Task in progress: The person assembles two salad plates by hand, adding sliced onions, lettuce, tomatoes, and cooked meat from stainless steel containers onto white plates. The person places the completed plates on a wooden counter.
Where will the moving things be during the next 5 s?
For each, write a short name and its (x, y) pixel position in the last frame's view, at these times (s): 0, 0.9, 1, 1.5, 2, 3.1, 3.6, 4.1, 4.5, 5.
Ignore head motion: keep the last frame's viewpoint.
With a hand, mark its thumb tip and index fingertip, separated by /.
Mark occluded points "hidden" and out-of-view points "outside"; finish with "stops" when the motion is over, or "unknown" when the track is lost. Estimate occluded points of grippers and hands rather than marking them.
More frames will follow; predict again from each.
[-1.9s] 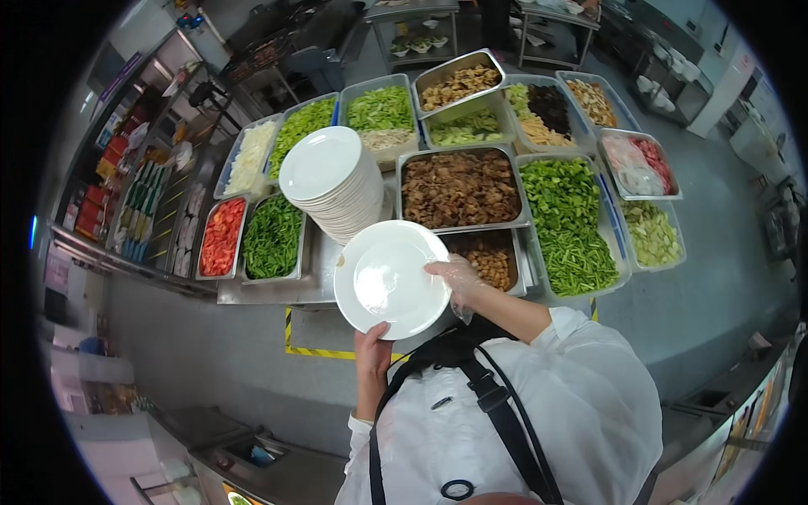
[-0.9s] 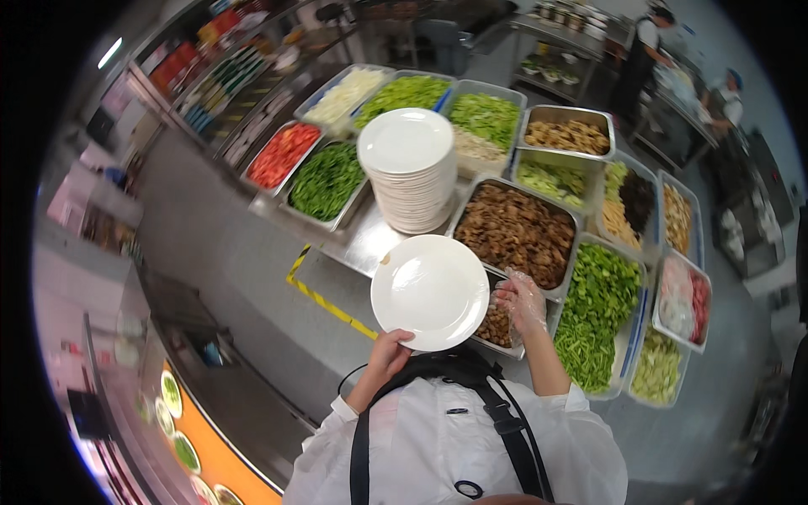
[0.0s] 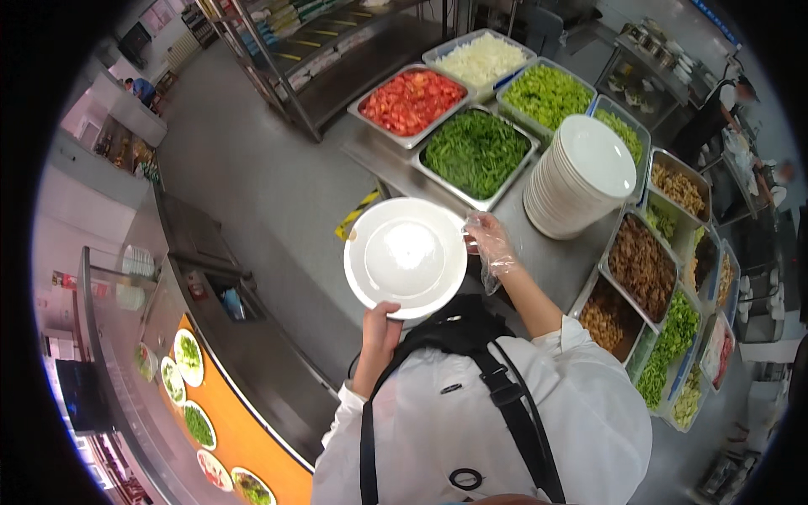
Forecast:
white plate with chipped rim: (405, 258) (370, 143) (374, 135) (392, 103) (412, 82) (454, 75) (446, 79) (456, 82) (469, 89) (487, 88)
handful of white onion slices: hidden hidden hidden (467, 96) (474, 76) (453, 65) (446, 77) (463, 77) (476, 85) (495, 84)
left hand: (395, 306)/(392, 283) (352, 167)/(353, 164) (356, 156)/(356, 152) (373, 120)/(375, 119) (397, 96)/(399, 93) (436, 88)/(440, 84) (426, 92)/(430, 87) (432, 93)/(437, 90) (443, 97)/(450, 95) (466, 96)/(472, 95)
right hand: (469, 226)/(470, 214) (464, 90)/(474, 72) (461, 96)/(469, 76) (460, 99)/(459, 88) (468, 71)/(476, 68) (453, 52)/(461, 53) (431, 54)/(430, 42) (537, 69)/(557, 59) (542, 99)/(556, 91) (561, 95)/(570, 89)

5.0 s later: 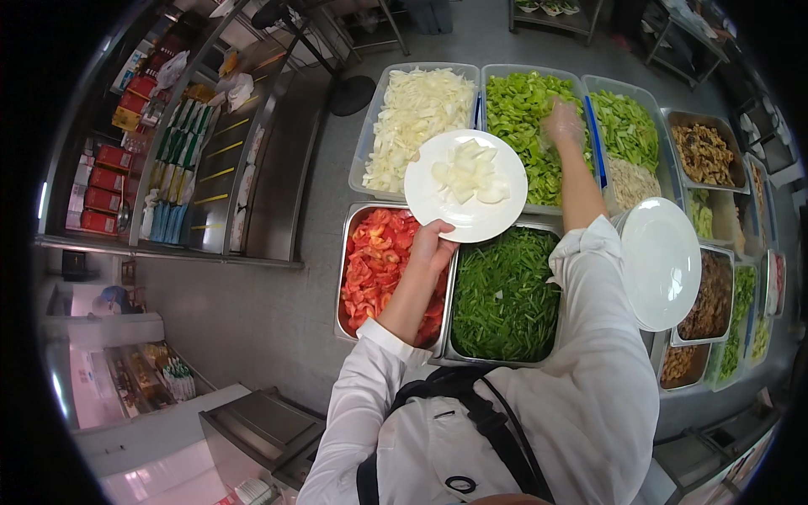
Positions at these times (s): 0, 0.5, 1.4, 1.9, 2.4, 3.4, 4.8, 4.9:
white plate with chipped rim: (465, 186) (486, 182) (459, 194) (478, 190) (482, 194) (471, 275) (662, 370) (667, 370)
handful of white onion slices: (470, 173) (486, 179) (459, 182) hidden hidden hidden hidden hidden
handful of chopped green pepper: (555, 116) (478, 161) (459, 185) (475, 183) (479, 194) (467, 274) (658, 373) (661, 375)
handful of chopped green pepper: hidden hidden (546, 142) (513, 141) (490, 183) (480, 265) (664, 362) (669, 362)
left hand: (451, 226)/(449, 203) (467, 223)/(466, 198) (445, 237)/(442, 213) (465, 231)/(461, 206) (467, 238)/(465, 209) (452, 334)/(444, 293) (648, 411)/(645, 387) (651, 412)/(649, 387)
right hand: (549, 120)/(553, 101) (470, 180)/(469, 141) (544, 150)/(546, 129) (494, 149)/(504, 134) (489, 179)/(485, 138) (554, 278)/(568, 240) (697, 388)/(709, 357) (697, 388)/(710, 360)

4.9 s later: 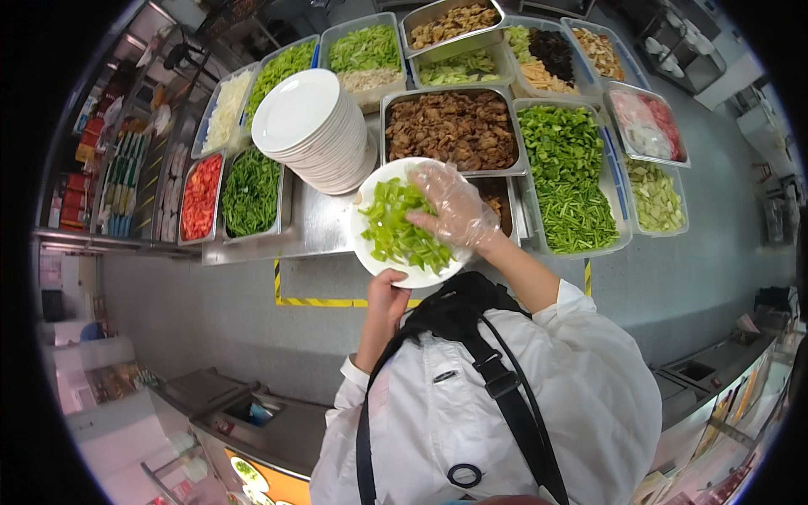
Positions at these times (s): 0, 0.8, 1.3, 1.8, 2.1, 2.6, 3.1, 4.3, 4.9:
white plate with chipped rim: (412, 222) (426, 225) (492, 206) (549, 202) (579, 201) (592, 204) stops
handful of chopped green pepper: (400, 227) (422, 223) (488, 205) (546, 200) (577, 200) (590, 203) (590, 207) (594, 200) (592, 201)
handful of chopped green pepper: (407, 211) (433, 214) (499, 199) (554, 193) (581, 192) (594, 194) (593, 197) (596, 190) (595, 190)
translucent plastic bag of meat: (640, 126) (640, 126) (640, 126) (640, 126) (640, 126) (641, 136) (630, 135) (650, 114) (660, 122)
left hand: (400, 275)/(397, 248) (423, 280)/(414, 254) (476, 255)/(471, 231) (549, 250)/(537, 228) (587, 246)/(569, 223) (602, 247)/(584, 225) stops
right hand: (413, 214)/(415, 172) (482, 170)/(476, 142) (622, 182)/(629, 165) (678, 159)/(675, 128) (669, 157)/(658, 127) (653, 150)/(645, 129) (634, 97)/(631, 97) (670, 93)/(665, 91) (652, 118)/(646, 103)

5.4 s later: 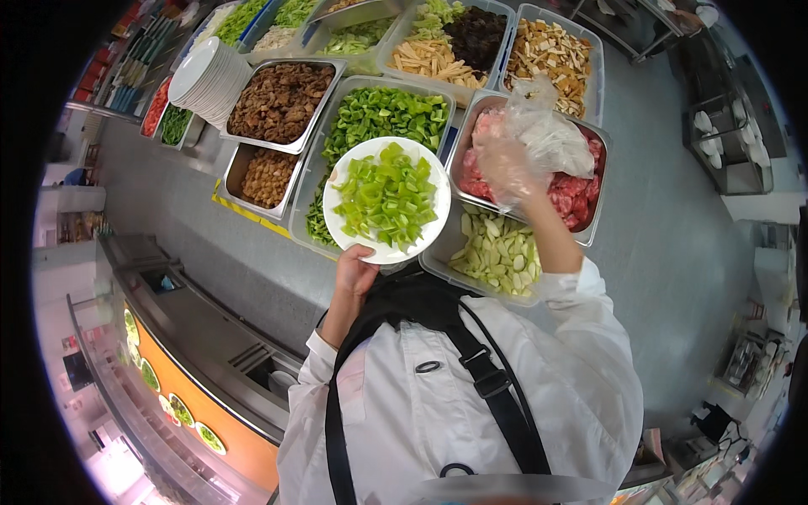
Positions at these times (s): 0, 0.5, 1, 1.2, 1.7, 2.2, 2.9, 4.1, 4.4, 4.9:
white plate with chipped rim: (386, 199) (384, 204) (389, 205) (390, 206) (388, 203) (395, 198) (405, 194) (410, 187) (415, 188) (385, 195)
handful of chopped green pepper: (383, 199) (380, 202) (385, 204) (386, 206) (384, 204) (393, 199) (403, 192) (402, 194) (409, 191) (379, 199)
handful of chopped green pepper: (394, 189) (392, 194) (396, 194) (396, 196) (394, 193) (402, 188) (415, 185) (414, 189) (419, 181) (389, 188)
translucent plastic bag of meat: (545, 136) (545, 136) (545, 136) (545, 136) (545, 136) (545, 136) (545, 136) (545, 136) (545, 136) (529, 135)
handful of red sausage slices: (473, 174) (473, 174) (475, 174) (476, 171) (474, 172) (472, 170) (483, 162) (422, 168) (426, 174) (398, 171)
left hand: (367, 251)/(370, 225) (365, 255)/(367, 228) (369, 257)/(371, 232) (370, 258)/(374, 234) (370, 255)/(373, 230) (380, 246)/(380, 221) (382, 239)/(385, 217) (389, 234)/(394, 212) (397, 234)/(399, 206) (369, 244)/(370, 218)
right hand: (482, 155)/(481, 142) (516, 161)/(495, 128) (478, 168)/(485, 155) (472, 170)/(477, 162) (481, 179)/(496, 169) (470, 180)/(467, 167) (478, 165)/(471, 152) (440, 173)/(433, 163) (455, 190)/(450, 166) (482, 151)/(477, 139)

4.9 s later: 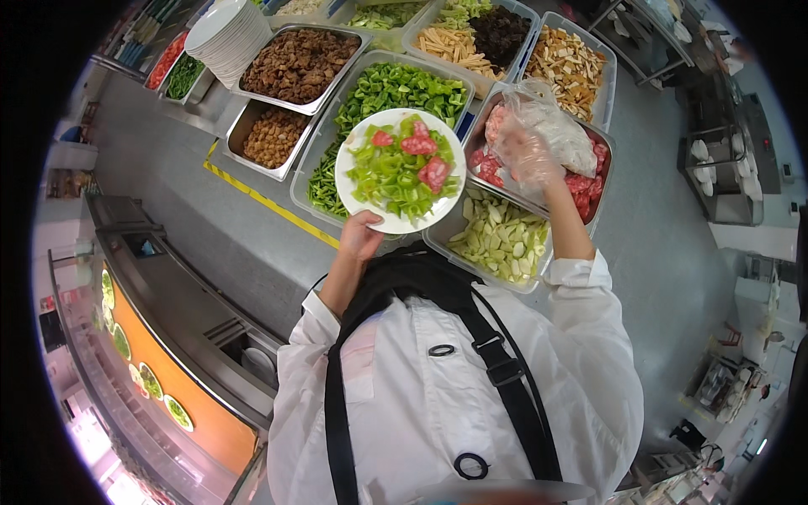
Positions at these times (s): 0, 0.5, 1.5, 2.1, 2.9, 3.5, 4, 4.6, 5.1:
white plate with chipped rim: (400, 170) (387, 179) (388, 178) (389, 180) (392, 179) (395, 180) (397, 181) (408, 178) (430, 174)
handful of chopped green pepper: (394, 173) (381, 181) (383, 182) (385, 184) (388, 182) (390, 182) (393, 184) (403, 180) (423, 176)
handful of chopped green pepper: (405, 164) (392, 172) (391, 172) (394, 174) (397, 173) (400, 173) (402, 175) (413, 171) (434, 167)
translucent plastic bag of meat: (550, 134) (545, 129) (553, 125) (560, 120) (560, 131) (550, 135) stops
handful of red sausage slices: (419, 148) (406, 155) (408, 155) (412, 158) (416, 157) (418, 158) (421, 159) (434, 156) (453, 161)
handful of red sausage slices: (486, 167) (486, 167) (486, 167) (486, 167) (486, 167) (486, 167) (482, 163) (487, 145) (429, 131)
left hand: (377, 217)/(381, 192) (366, 227)/(369, 202) (368, 226)/(370, 202) (368, 227)/(371, 203) (369, 225)/(371, 202) (372, 227)/(374, 203) (374, 226)/(377, 201) (382, 220)/(387, 195) (398, 214)/(406, 186)
right hand: (504, 142)/(500, 130) (494, 147)/(499, 138) (522, 140)/(521, 123) (513, 115)/(521, 113) (529, 157)/(525, 144) (499, 166)/(504, 163) (475, 160)/(484, 152) (479, 157)/(482, 139) (448, 133)/(446, 127)

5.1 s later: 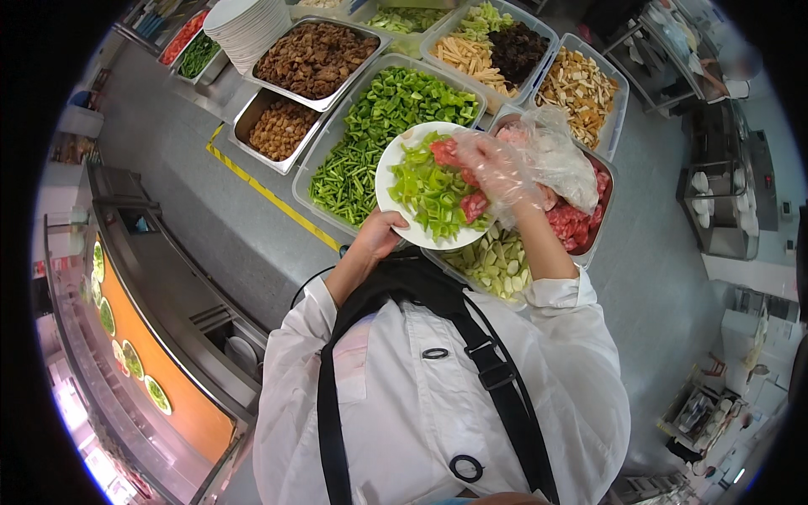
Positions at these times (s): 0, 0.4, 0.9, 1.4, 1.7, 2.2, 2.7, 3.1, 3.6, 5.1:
white plate with chipped rim: (438, 186) (436, 185) (405, 179) (407, 185) (414, 185) (415, 183) (418, 184) (424, 186) (428, 186) (442, 189)
handful of chopped green pepper: (431, 187) (427, 187) (397, 182) (399, 187) (406, 187) (407, 185) (410, 186) (415, 187) (419, 188) (432, 190)
handful of chopped green pepper: (442, 179) (439, 179) (409, 177) (411, 183) (418, 182) (419, 182) (422, 182) (427, 182) (431, 183) (439, 184)
handful of red sausage slices: (462, 175) (465, 177) (429, 163) (431, 170) (440, 172) (437, 169) (443, 170) (451, 173) (457, 173) (468, 178)
handful of red sausage slices: (454, 153) (465, 156) (435, 147) (437, 152) (447, 154) (452, 154) (454, 154) (459, 156) (461, 156) (477, 160)
small pinch of red sausage slices: hidden hidden hidden hidden hidden hidden hidden hidden (596, 207) (477, 185)
left hand: (403, 223)/(413, 195) (398, 224)/(409, 197) (375, 224)/(383, 198) (373, 229)/(381, 200) (380, 229)/(387, 200) (381, 224)/(392, 202) (382, 225)/(392, 203) (390, 226)/(400, 202) (393, 227)/(402, 202) (406, 228)/(417, 204)
right hand: (463, 149)/(462, 143) (510, 140)/(501, 131) (504, 196)/(505, 190) (513, 182)/(508, 174) (491, 168)/(489, 160) (532, 164)/(531, 147) (576, 213)/(579, 207) (556, 213)/(558, 205) (594, 205)/(590, 198) (513, 194)/(527, 169)

